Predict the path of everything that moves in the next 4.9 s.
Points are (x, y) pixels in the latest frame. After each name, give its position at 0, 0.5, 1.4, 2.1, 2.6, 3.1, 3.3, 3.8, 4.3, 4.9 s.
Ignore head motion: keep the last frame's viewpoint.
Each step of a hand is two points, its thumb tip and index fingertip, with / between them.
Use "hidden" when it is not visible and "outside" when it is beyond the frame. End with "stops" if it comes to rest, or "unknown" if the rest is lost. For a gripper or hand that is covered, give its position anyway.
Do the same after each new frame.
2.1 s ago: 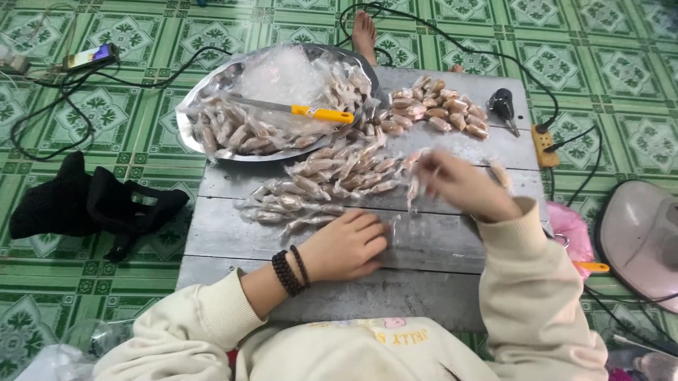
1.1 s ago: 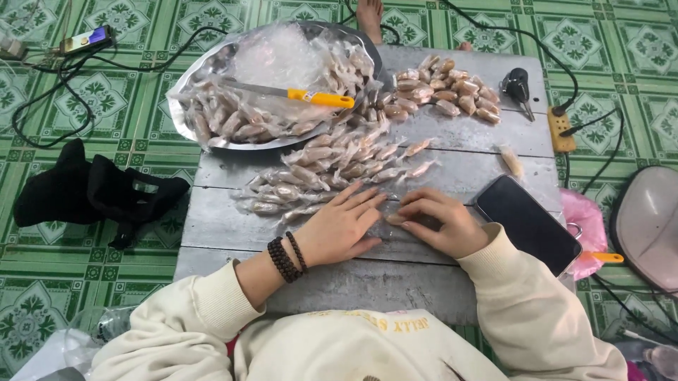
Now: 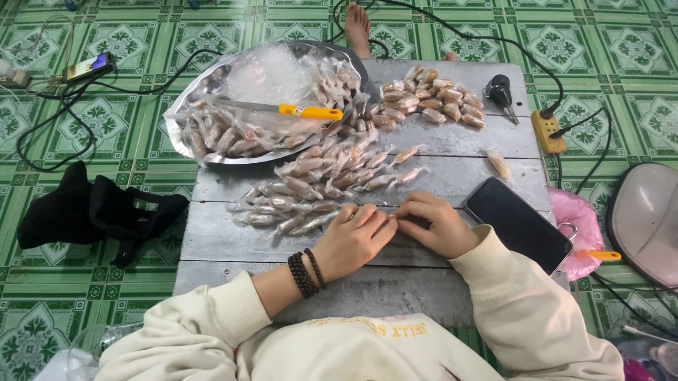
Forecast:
left hand: (380, 235)/(390, 222) (381, 228)/(389, 215) (381, 230)/(389, 213) (381, 228)/(385, 214) (382, 228)/(381, 216) (381, 229)/(377, 217) (380, 228)/(377, 217) (387, 226)/(380, 215) (384, 224)/(383, 217) (389, 231)/(390, 212)

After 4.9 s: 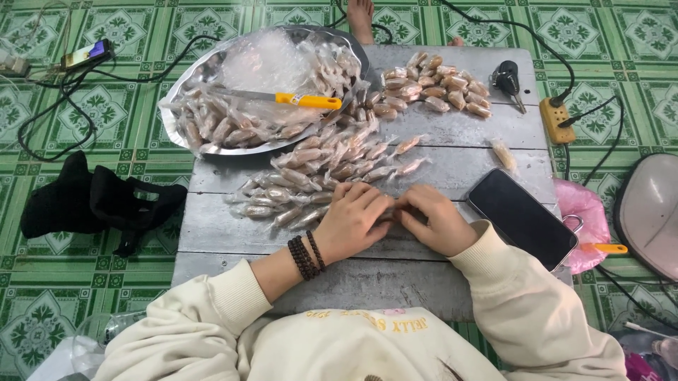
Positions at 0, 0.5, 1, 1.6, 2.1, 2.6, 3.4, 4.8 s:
small brown candy: (391, 213) (392, 215) (392, 215) (391, 214) (392, 216) (390, 210) (388, 204) (387, 197)
left hand: (388, 225)/(388, 206) (386, 226)/(385, 211) (388, 226)/(388, 212) (386, 225)/(384, 203) (383, 228)/(387, 214) (382, 223)/(383, 211) (381, 212)/(382, 205) (378, 205)/(376, 199)
right hand: (401, 217)/(399, 208) (400, 227)/(397, 210) (400, 226)/(400, 212) (401, 224)/(400, 212) (403, 226)/(399, 211) (399, 220)/(397, 210) (401, 214)/(395, 200) (398, 208)/(392, 191)

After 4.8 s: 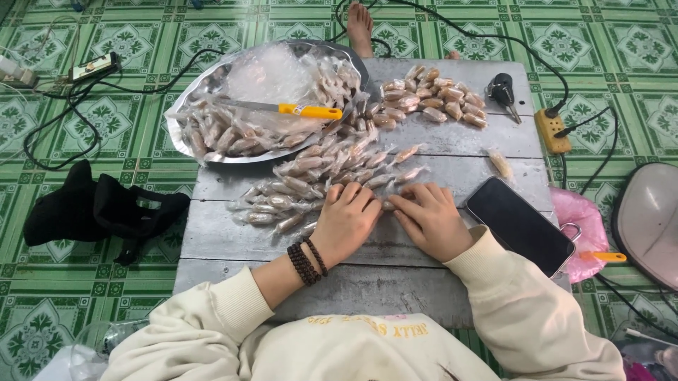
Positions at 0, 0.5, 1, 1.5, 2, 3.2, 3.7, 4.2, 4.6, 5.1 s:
small brown candy: (387, 204) (385, 205) (384, 217) (386, 223) (390, 223) (391, 229) (389, 223) (388, 223) (387, 225) (387, 230)
clear plastic wrapper: (387, 204) (385, 205) (384, 217) (386, 223) (390, 223) (391, 229) (389, 223) (388, 223) (387, 225) (387, 230)
left hand: (378, 212)/(376, 206) (373, 213)/(374, 203) (373, 222)/(375, 215) (374, 224)/(377, 217) (376, 226)/(379, 214) (379, 233)/(385, 217) (380, 230)/(385, 209) (377, 232)/(384, 213) (376, 230)/(380, 218) (375, 227)/(383, 236)
right hand: (398, 215)/(391, 198) (396, 213)/(388, 197) (402, 224)/(390, 206) (409, 228)/(394, 211) (412, 232)/(399, 211) (405, 226)/(396, 242) (404, 222)/(397, 216) (407, 219)/(390, 212) (400, 234)/(392, 213) (400, 242)/(390, 215)

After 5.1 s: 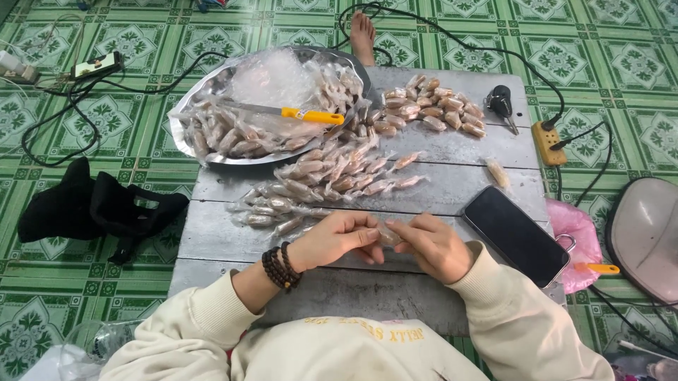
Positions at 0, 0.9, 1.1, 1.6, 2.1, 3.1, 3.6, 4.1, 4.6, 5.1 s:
small brown candy: (387, 235) (387, 230) (374, 199) (372, 192) (369, 191) (369, 191) (369, 191) hidden hidden hidden
clear plastic wrapper: (387, 235) (387, 230) (374, 199) (372, 192) (369, 191) (369, 191) (369, 191) hidden hidden hidden
small brown candy: hidden hidden hidden hidden hidden hidden hidden hidden (430, 121) (424, 197)
clear plastic wrapper: hidden hidden hidden hidden hidden (273, 73) (270, 49) (423, 190) (398, 181) (404, 232)
left hand: (375, 231)/(383, 241) (377, 243)/(384, 221) (358, 214)/(362, 193) (351, 208)/(352, 192) (351, 197)/(350, 186) (267, 78)/(246, 56) (246, 35)/(241, 37) (392, 214)/(397, 203) (358, 183)/(378, 158) (386, 278)/(398, 247)
right hand: (400, 247)/(391, 220) (406, 225)/(392, 243) (434, 226)/(426, 211) (477, 314)/(458, 293) (529, 342)/(503, 321) (540, 365)/(494, 342) (534, 364)/(492, 339) (452, 168)/(455, 158) (432, 130)/(432, 114) (424, 205)/(426, 190)

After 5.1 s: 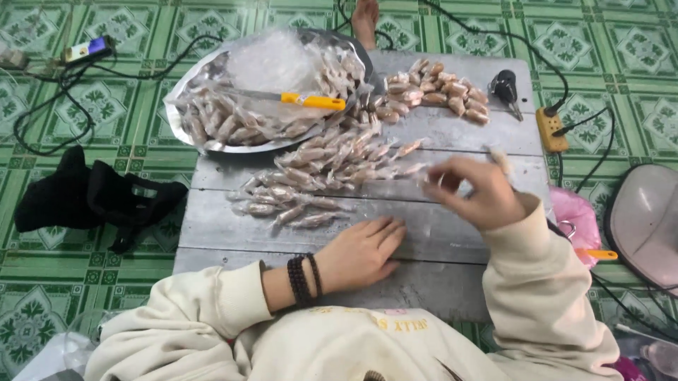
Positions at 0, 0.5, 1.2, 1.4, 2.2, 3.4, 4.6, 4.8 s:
small brown candy: (429, 184) (406, 234) (391, 228) (390, 226) stops
clear plastic wrapper: (408, 220) (401, 225) (391, 220) stops
left hand: (390, 266)/(402, 235) (386, 249)/(392, 231) (380, 239)/(378, 230) (381, 234)/(379, 227) (383, 232)/(384, 221) stops
right hand: (429, 192)/(431, 177) (420, 242)/(412, 230) (401, 235)/(398, 221) (402, 236)/(402, 223) (403, 231)/(401, 222) (399, 228)/(399, 221) (401, 220)/(397, 210) (401, 235)/(399, 220)

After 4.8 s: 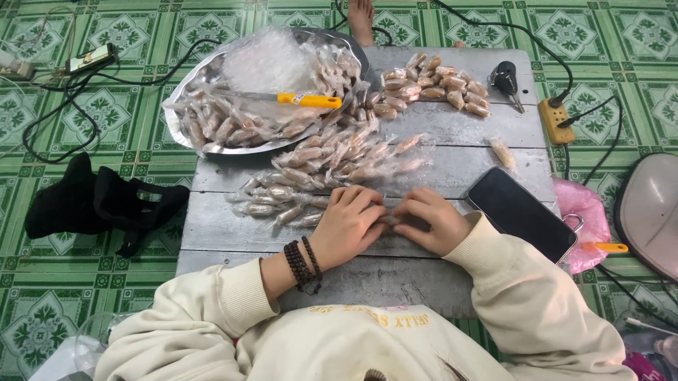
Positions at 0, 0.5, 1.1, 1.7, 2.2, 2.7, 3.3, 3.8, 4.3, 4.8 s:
small brown candy: (389, 219) (389, 215) (387, 214) (385, 209) (388, 204) (387, 210) (384, 204) (382, 201) (388, 224) (400, 239)
clear plastic wrapper: (389, 213) (389, 210) (387, 209) (385, 206) (388, 202) (387, 207) (384, 204) (382, 201) (388, 224) (400, 239)
left hand: (381, 228)/(383, 214) (380, 225)/(385, 210) (379, 224)/(382, 210) (377, 212)/(375, 208) (376, 211)/(381, 200) (367, 214)/(379, 207) (373, 215)/(374, 204) (370, 207)/(373, 194) (372, 221)/(383, 210) (380, 249)/(392, 231)
right hand: (399, 231)/(397, 216) (400, 226)/(398, 214) (400, 222)/(397, 210) (399, 222)/(394, 206) (400, 213)/(395, 200) (399, 221)/(396, 207) (397, 216)/(391, 197) (395, 211)/(391, 193) (402, 233)/(399, 213) (410, 229)/(401, 234)

